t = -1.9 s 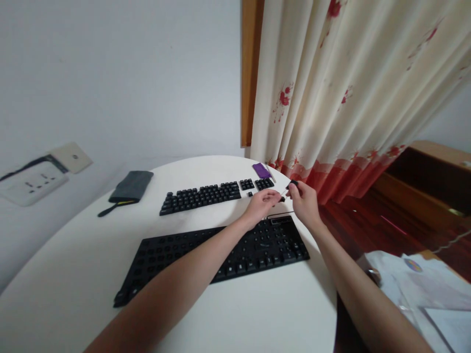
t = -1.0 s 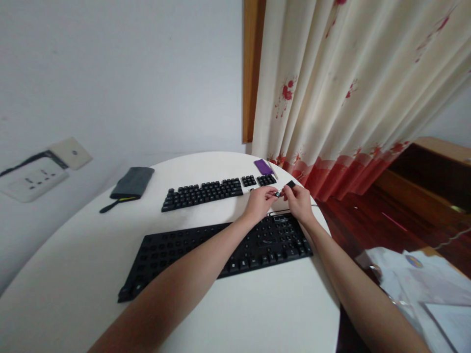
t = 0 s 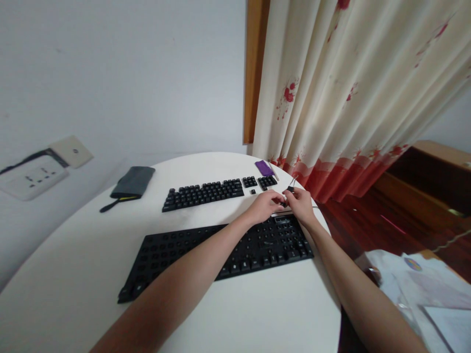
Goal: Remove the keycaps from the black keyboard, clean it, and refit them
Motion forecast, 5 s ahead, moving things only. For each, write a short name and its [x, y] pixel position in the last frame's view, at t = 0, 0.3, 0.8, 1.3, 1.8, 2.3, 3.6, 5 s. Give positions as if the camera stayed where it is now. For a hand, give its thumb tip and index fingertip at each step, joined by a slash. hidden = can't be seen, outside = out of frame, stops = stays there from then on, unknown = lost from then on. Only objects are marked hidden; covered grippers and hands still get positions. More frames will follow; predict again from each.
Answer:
wire keycap puller with black handle: [291, 189] [292, 189] [295, 187] [292, 192] [280, 187] [283, 189] [278, 186] [316, 233]
black keycap: [283, 203] [285, 203] [277, 194] [278, 191] [272, 189] [273, 190] [270, 187] [272, 185]
left hand: [284, 209]/[285, 204] [286, 208]/[286, 203] [281, 197]/[279, 193] [281, 192]/[277, 187] [252, 178]/[259, 182] stops
right hand: [285, 192]/[284, 198] [287, 191]/[285, 195] [291, 188]/[287, 188] [282, 194]/[281, 192] [275, 191]/[274, 190] [276, 193]/[277, 189] [272, 190]/[273, 189] [308, 231]/[305, 237]

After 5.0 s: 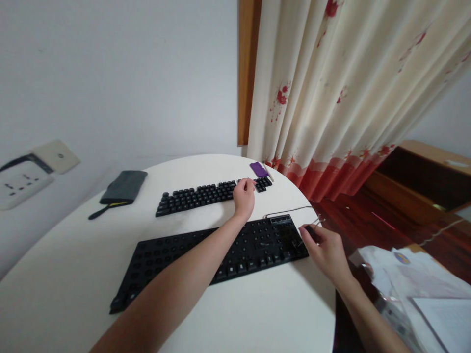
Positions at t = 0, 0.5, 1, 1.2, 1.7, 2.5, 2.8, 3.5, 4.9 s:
wire keycap puller with black handle: [311, 232] [308, 239] [304, 240] [311, 232] [314, 199] [289, 188] [288, 190] [298, 186] [281, 190]
black keycap: [299, 242] [299, 242] [299, 242] [299, 242] [290, 208] [271, 193] [271, 194] [264, 188] [271, 192]
left hand: [250, 181]/[257, 186] [252, 181]/[257, 186] [252, 182]/[258, 187] [253, 183]/[259, 187] [265, 184]/[270, 187] [276, 198]/[273, 189] [275, 198]/[273, 192] [272, 190]/[270, 187] [245, 176]/[257, 190]
right hand: [302, 231]/[300, 237] [300, 234]/[299, 242] [296, 238]/[298, 247] [302, 231]/[304, 244] [306, 195]/[301, 203] [284, 185]/[279, 191] [281, 187]/[277, 193] [294, 184]/[288, 184] [275, 195]/[277, 195]

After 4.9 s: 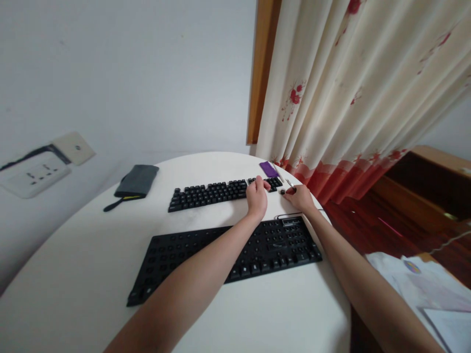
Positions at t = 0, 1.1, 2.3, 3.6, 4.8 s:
wire keycap puller with black handle: [292, 190] [287, 186] [318, 240] [336, 239] [295, 189]
black keycap: hidden hidden hidden [325, 240] [287, 190]
right hand: [285, 196]/[287, 195] [283, 192]/[283, 190] [307, 237]/[316, 245] [323, 229]/[325, 241] [288, 194]/[291, 193]

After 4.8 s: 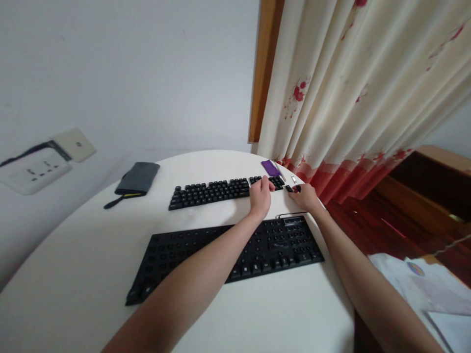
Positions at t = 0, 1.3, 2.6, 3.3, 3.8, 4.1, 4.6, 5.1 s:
wire keycap puller with black handle: [297, 188] [293, 188] [325, 178] [225, 213] [167, 268] [147, 299] [165, 282] [162, 296]
black Ctrl keycap: hidden hidden [125, 318] [125, 318] [125, 318] [125, 318] [125, 318] [130, 291]
left hand: [266, 175]/[274, 190] [267, 176]/[275, 190] [231, 161]/[239, 163] [184, 258]/[166, 263] [175, 214]/[177, 222] [174, 211]/[178, 219] [173, 212]/[177, 219] [177, 214]/[180, 221]
right hand: [290, 193]/[292, 192] [288, 193]/[288, 189] [317, 174]/[306, 177] [213, 212]/[209, 217] [149, 276]/[154, 282] [126, 318]/[136, 323] [141, 297]/[146, 309] [147, 294]/[153, 311]

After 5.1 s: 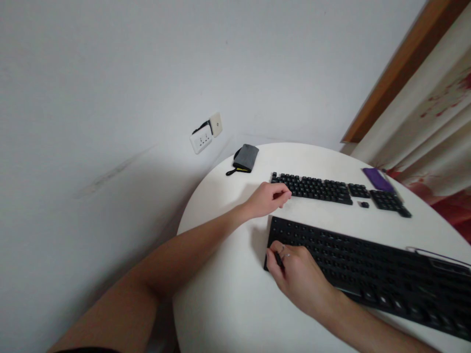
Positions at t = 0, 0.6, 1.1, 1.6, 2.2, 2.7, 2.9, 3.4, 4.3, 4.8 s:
wire keycap puller with black handle: [279, 259] [312, 219] [326, 205] [324, 206] [327, 211] [332, 210] [331, 211] [330, 212] stops
black Ctrl keycap: [280, 247] [285, 227] [308, 200] [302, 203] [310, 200] [292, 178] [284, 179] [278, 195] stops
left hand: [290, 195]/[288, 201] [293, 189]/[293, 197] [304, 208]/[303, 200] [300, 209]/[304, 204] [301, 206]/[303, 203] [284, 182]/[284, 178] [278, 183]/[280, 181] [272, 198]/[273, 196] [266, 197]/[270, 181] [268, 196]/[271, 180]
right hand: [270, 252]/[271, 267] [297, 211]/[293, 224] [315, 198]/[307, 205] [312, 198]/[306, 205] [315, 197]/[302, 202] [321, 195]/[308, 207] [320, 195]/[309, 208] [318, 198]/[306, 210] [315, 199]/[305, 213] [314, 200]/[304, 213]

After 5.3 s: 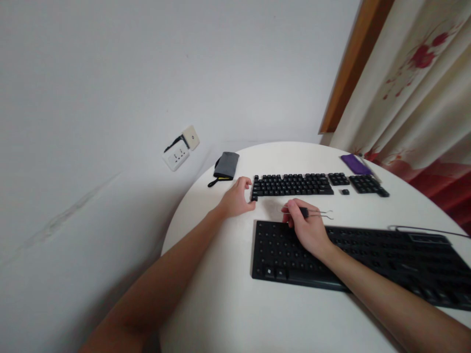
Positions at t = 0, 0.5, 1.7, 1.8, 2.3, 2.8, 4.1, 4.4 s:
wire keycap puller with black handle: [304, 212] [303, 213] [279, 250] [279, 255] [290, 257] [280, 270] [296, 210] [296, 212]
black Windows-logo keycap: [269, 272] [269, 272] [269, 272] [269, 272] [269, 272] hidden [276, 200] [274, 204]
right hand: [289, 201]/[283, 216] [288, 202]/[283, 217] [268, 246]/[271, 262] [265, 252]/[270, 269] [277, 264]/[274, 280] [268, 269]/[274, 287] [286, 209]/[283, 204] [284, 209]/[280, 205]

